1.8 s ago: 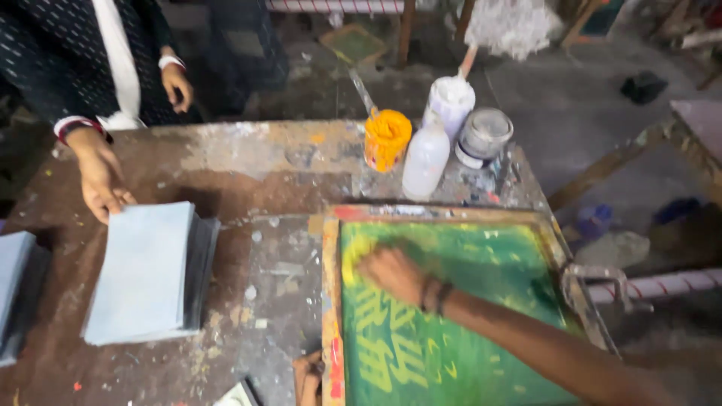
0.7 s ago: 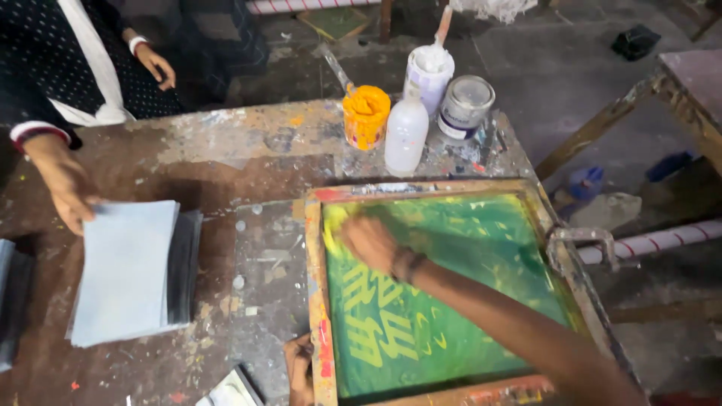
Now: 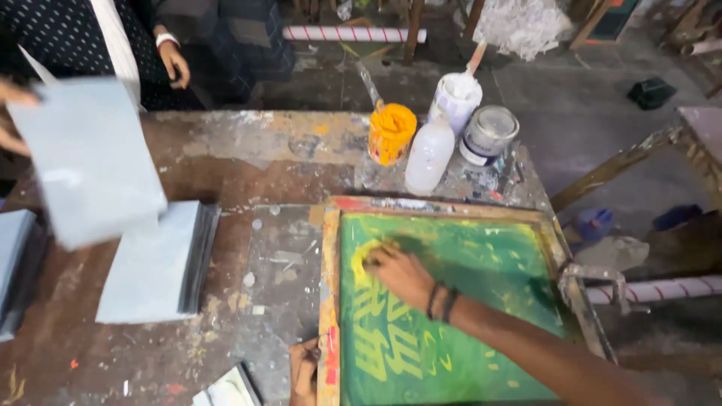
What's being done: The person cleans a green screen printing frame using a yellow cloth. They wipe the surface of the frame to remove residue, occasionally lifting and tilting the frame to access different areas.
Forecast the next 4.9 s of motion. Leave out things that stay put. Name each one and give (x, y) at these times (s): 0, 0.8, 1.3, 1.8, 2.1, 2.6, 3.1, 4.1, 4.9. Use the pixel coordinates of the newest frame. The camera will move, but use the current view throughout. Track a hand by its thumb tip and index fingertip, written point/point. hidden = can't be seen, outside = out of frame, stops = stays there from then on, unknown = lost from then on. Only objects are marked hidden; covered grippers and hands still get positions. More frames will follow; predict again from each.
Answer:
yellow cloth: (364, 261) (425, 228) (419, 226) (383, 227) (399, 263) (398, 244) (430, 255) (424, 265) (453, 236)
right hand: (383, 271)/(365, 264) (433, 240)/(425, 231) (428, 234)/(423, 225) (398, 237)/(391, 227) (413, 271)/(404, 258) (414, 255)/(404, 249) (442, 244)/(438, 235) (443, 278)/(428, 264) (457, 248)/(444, 237)

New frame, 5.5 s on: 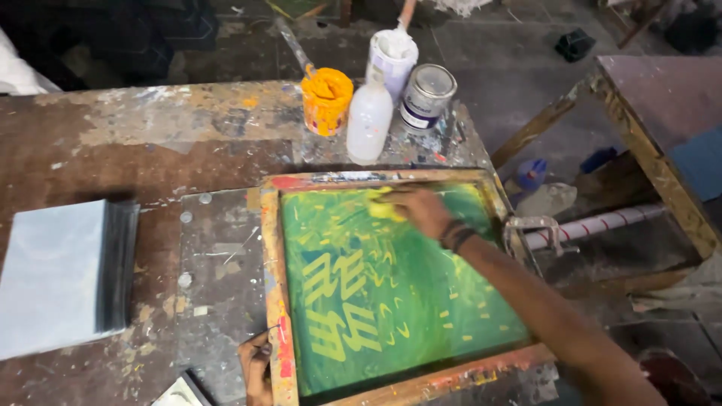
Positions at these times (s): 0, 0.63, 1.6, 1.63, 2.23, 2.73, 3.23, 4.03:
yellow cloth: (385, 205) (362, 209) (365, 254) (369, 259) stops
left hand: (267, 350)/(288, 336) (268, 351)/(290, 335) (272, 347)/(297, 337) (273, 347)/(296, 338) (285, 350)/(279, 339) (272, 346)/(294, 337) stops
right hand: (396, 210)/(378, 198) (371, 215)/(353, 202) (383, 255)/(358, 237) (386, 260)/(359, 241) (373, 227)/(353, 204) (372, 230)/(351, 206) (393, 234)/(374, 208) (375, 230)/(351, 205)

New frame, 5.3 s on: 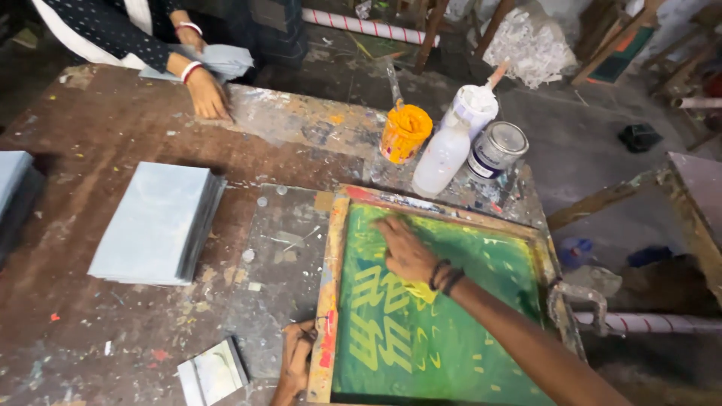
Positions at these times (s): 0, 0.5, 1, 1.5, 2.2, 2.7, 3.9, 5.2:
left hand: (323, 345)/(315, 338) (326, 344)/(317, 337) (323, 346)/(313, 343) (321, 343)/(317, 337) (315, 340)/(322, 332) (321, 342)/(319, 337) (317, 343)/(314, 336) (308, 340)/(323, 331)
right hand: (394, 250)/(376, 222) (377, 242)/(360, 211) (370, 241)/(357, 211) (381, 250)/(363, 222) (382, 250)/(366, 222) (383, 252)/(365, 224) (388, 249)/(366, 224) (416, 288)/(402, 260)

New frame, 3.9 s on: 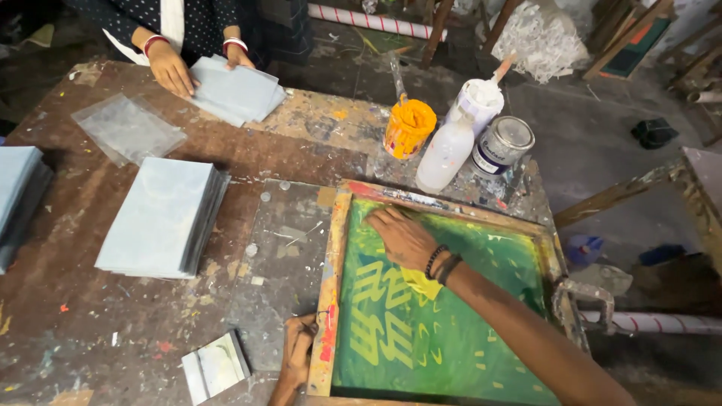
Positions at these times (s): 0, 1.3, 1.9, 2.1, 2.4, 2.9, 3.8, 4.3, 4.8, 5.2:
yellow cloth: (421, 281) (421, 281) (438, 289) (482, 245) (394, 222) (417, 217) (454, 221) (470, 221) (455, 226) (374, 212)
left hand: (320, 339)/(317, 332) (311, 336)/(326, 326) (315, 333)/(334, 333) (314, 331)/(328, 327) (306, 338)/(326, 327) (300, 339)/(314, 329) (304, 336)/(308, 326) unknown
right hand: (390, 245)/(368, 220) (418, 285)/(404, 256) (450, 306)/(432, 283) (484, 263)/(471, 243) (394, 250)/(383, 230) (411, 230)/(407, 219) (443, 248)/(438, 237) (444, 236)/(446, 221) (436, 243)/(435, 231) (356, 237)/(355, 222)

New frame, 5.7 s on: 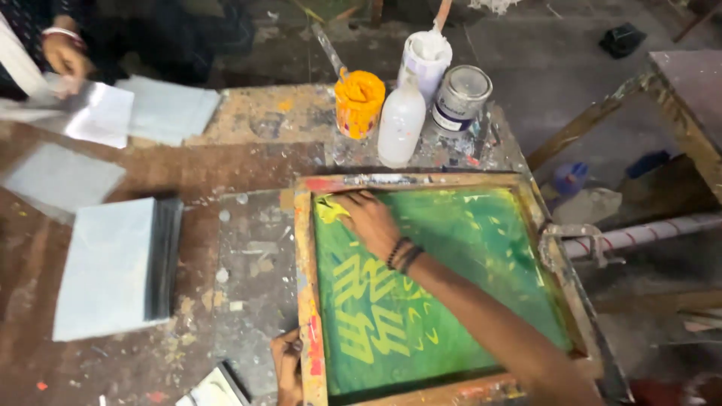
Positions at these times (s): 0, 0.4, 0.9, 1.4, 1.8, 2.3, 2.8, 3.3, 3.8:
yellow cloth: (331, 209) (336, 269) (375, 277) (370, 224) (367, 222) (357, 211) (347, 206) (323, 208) (323, 209)
left hand: (299, 349)/(315, 334) (302, 347)/(308, 333) (306, 344)/(304, 336) (306, 344)/(311, 332) (313, 343)/(306, 338) (311, 347)/(312, 337) (302, 343)/(309, 327) stops
right hand: (344, 222)/(336, 201) (356, 274)/(337, 258) (389, 268)/(369, 263) (384, 239)/(367, 224) (381, 234)/(361, 220) (374, 220)/(352, 210) (368, 217)/(344, 202) (340, 221)/(319, 207) (344, 223)/(320, 206)

